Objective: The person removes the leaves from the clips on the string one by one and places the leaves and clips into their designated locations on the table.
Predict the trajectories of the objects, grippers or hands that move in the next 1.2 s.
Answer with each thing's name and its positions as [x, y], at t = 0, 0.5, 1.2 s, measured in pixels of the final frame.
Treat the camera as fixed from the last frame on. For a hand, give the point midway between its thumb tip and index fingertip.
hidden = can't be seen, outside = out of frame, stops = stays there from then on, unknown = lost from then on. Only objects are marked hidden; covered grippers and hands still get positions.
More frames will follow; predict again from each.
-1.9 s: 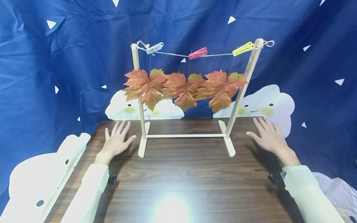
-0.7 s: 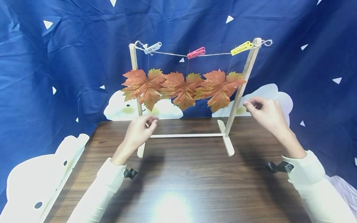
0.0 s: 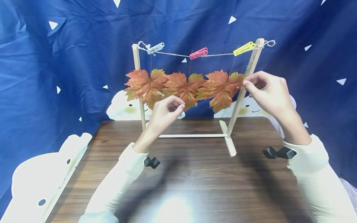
left hand: [188, 106] [207, 92] [222, 76]
right hand: [249, 82] [254, 64] [250, 43]

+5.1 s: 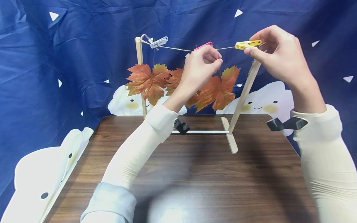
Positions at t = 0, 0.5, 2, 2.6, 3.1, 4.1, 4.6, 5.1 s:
yellow clothespin: [248, 45] [238, 57] [230, 88] [238, 95] [249, 99] [252, 116] [251, 123] [247, 128]
orange maple leaf: [218, 89] [214, 94] [205, 119] [193, 125] [190, 130] [188, 141] [188, 146] [188, 149]
left hand: [224, 60] [211, 69] [179, 100] [167, 110] [166, 121] [165, 136] [166, 142] [167, 146]
right hand: [253, 45] [242, 57] [230, 89] [238, 97] [248, 101] [253, 117] [253, 123] [249, 129]

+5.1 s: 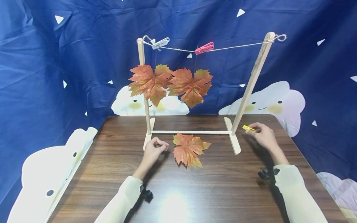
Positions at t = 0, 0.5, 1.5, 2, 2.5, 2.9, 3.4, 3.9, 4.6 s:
yellow clothespin: [249, 129] [248, 132] [248, 137] stops
left hand: [169, 145] [168, 154] [165, 157] [165, 156] [167, 154] [171, 141] [178, 121] [192, 92] [196, 64]
right hand: [252, 129] [251, 133] [251, 137] [251, 137] [255, 128] [248, 119] [231, 109] [226, 87] [224, 52]

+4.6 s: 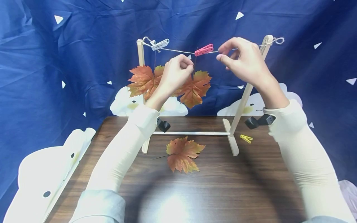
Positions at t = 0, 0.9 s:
right hand: [223, 54] [210, 48]

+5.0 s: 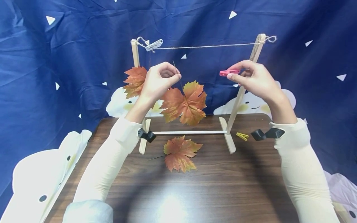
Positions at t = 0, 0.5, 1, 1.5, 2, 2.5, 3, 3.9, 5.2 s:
pink clothespin: [230, 73] [237, 83] [243, 94] [248, 102] [248, 109] [246, 120] [244, 130] [242, 137] [242, 141]
orange maple leaf: [185, 104] [184, 108] [184, 113] [183, 119] [181, 125] [179, 133] [179, 140] [178, 149] [178, 152]
left hand: [183, 76] [176, 84] [171, 93] [167, 100] [163, 108] [160, 117] [158, 128] [159, 143] [159, 155]
right hand: [233, 74] [239, 85] [243, 96] [249, 103] [250, 111] [247, 121] [247, 131] [244, 138] [244, 143]

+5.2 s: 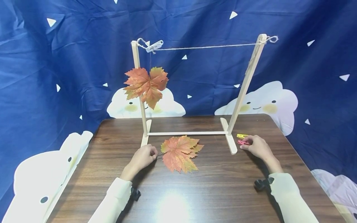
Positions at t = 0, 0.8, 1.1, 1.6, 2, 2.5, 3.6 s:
left hand: [160, 156] [159, 154] [158, 150] [155, 138] [153, 123] [154, 106] [153, 64]
right hand: [245, 144] [246, 140] [244, 135] [234, 129] [225, 118] [210, 101] [174, 52]

